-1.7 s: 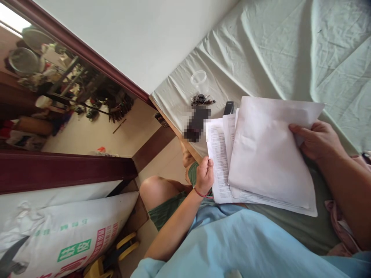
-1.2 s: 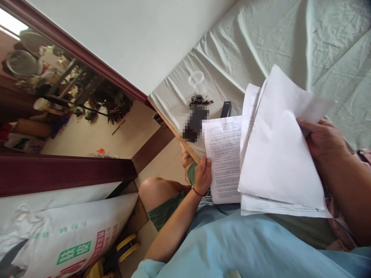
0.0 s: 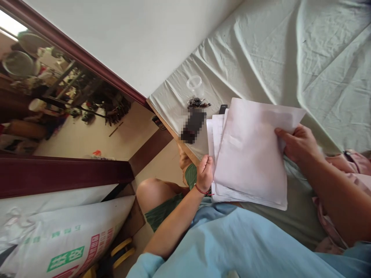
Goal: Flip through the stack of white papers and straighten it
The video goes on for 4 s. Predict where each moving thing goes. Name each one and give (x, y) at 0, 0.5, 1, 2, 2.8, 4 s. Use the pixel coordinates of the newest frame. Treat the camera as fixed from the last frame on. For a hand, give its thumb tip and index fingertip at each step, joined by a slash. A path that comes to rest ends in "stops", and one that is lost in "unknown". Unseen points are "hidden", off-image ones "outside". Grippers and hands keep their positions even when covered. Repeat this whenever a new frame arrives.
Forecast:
stack of white papers: (250, 153) (249, 155) (248, 154) (251, 161) (249, 159) (247, 158)
left hand: (212, 156)/(213, 163) (212, 157)/(214, 164) (213, 157)/(213, 165) (212, 155)/(211, 165) (212, 160)/(215, 152) (213, 157)/(214, 166)
right hand: (272, 132)/(276, 125) (269, 132)/(271, 128) (272, 132)/(272, 131) (293, 127)/(296, 120) (294, 125)/(303, 123) (266, 135)/(267, 130)

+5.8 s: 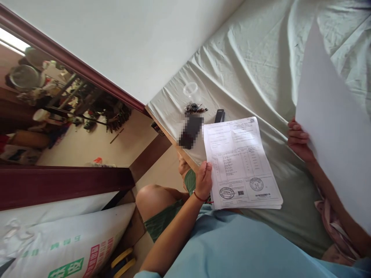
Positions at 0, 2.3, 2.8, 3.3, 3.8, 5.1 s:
stack of white papers: (241, 164) (244, 164) (249, 160) (253, 156) (244, 162) (239, 162)

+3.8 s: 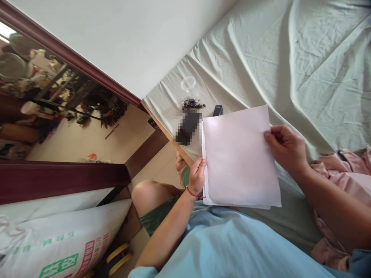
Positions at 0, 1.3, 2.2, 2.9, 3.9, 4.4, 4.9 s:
stack of white papers: (241, 159) (235, 159) (259, 179) (252, 173) (251, 173) (251, 173) (249, 172)
left hand: (206, 158)/(208, 165) (205, 162)/(207, 160) (231, 144)/(235, 148) (218, 146)/(223, 145) (216, 148)/(220, 155) (215, 139)/(216, 149) (216, 135)/(217, 141)

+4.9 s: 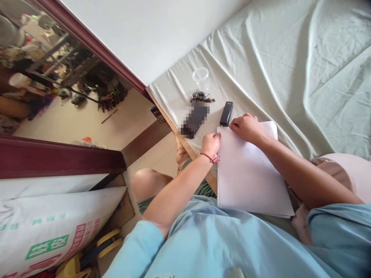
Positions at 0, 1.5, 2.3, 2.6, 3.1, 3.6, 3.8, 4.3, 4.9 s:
stack of white papers: (252, 171) (251, 174) (227, 155) (232, 152) (236, 154) (239, 157) (242, 158) (244, 159) (246, 161)
left hand: (222, 132)/(223, 138) (223, 136)/(223, 143) (195, 132)/(194, 137) (200, 143)/(203, 145) (206, 149)/(205, 155) (206, 151)/(207, 153) (208, 152)/(207, 153) (207, 152)/(204, 149) (206, 156)/(210, 154)
right hand: (232, 125)/(231, 130) (218, 113)/(219, 103) (241, 133)/(241, 132) (248, 133)/(248, 134) (253, 139)/(252, 138) (258, 142)/(258, 143) (263, 141)/(260, 139) (263, 142)/(263, 140) (278, 143)/(282, 141)

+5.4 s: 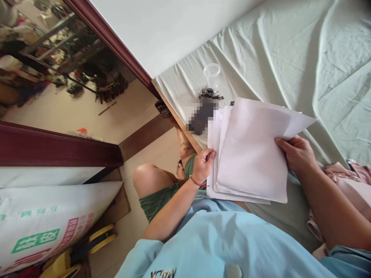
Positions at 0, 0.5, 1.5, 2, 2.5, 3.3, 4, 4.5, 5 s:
stack of white papers: (252, 151) (251, 156) (263, 151) (258, 151) (254, 156) (262, 149) (266, 154) (261, 154) (258, 156)
left hand: (216, 152)/(217, 152) (220, 154)/(215, 156) (215, 152)/(210, 155) (219, 154)/(215, 158) (220, 155)/(213, 156) (215, 153)/(207, 139) (211, 149)/(213, 154) (218, 153)/(218, 152) (220, 155)/(218, 153)
right hand: (272, 140)/(274, 137) (271, 143)/(271, 143) (294, 134)/(297, 129) (283, 136)/(284, 136) (275, 145)/(274, 144) (285, 139)/(288, 134) (296, 136)/(298, 129) (278, 142)/(279, 138) (274, 144)/(274, 141)

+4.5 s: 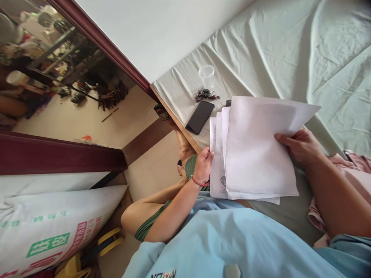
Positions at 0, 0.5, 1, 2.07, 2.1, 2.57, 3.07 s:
left hand: (216, 151)/(217, 150) (218, 153)/(217, 151) (214, 152)/(215, 152) (211, 150)/(209, 157) (210, 150)/(209, 158) (214, 151)/(213, 156) (215, 149)/(216, 153)
right hand: (274, 137)/(275, 132) (271, 138)/(271, 136) (269, 139)/(270, 137) (279, 133)/(282, 129) (280, 132)/(283, 128) (291, 127)/(291, 124) (270, 136)/(272, 131)

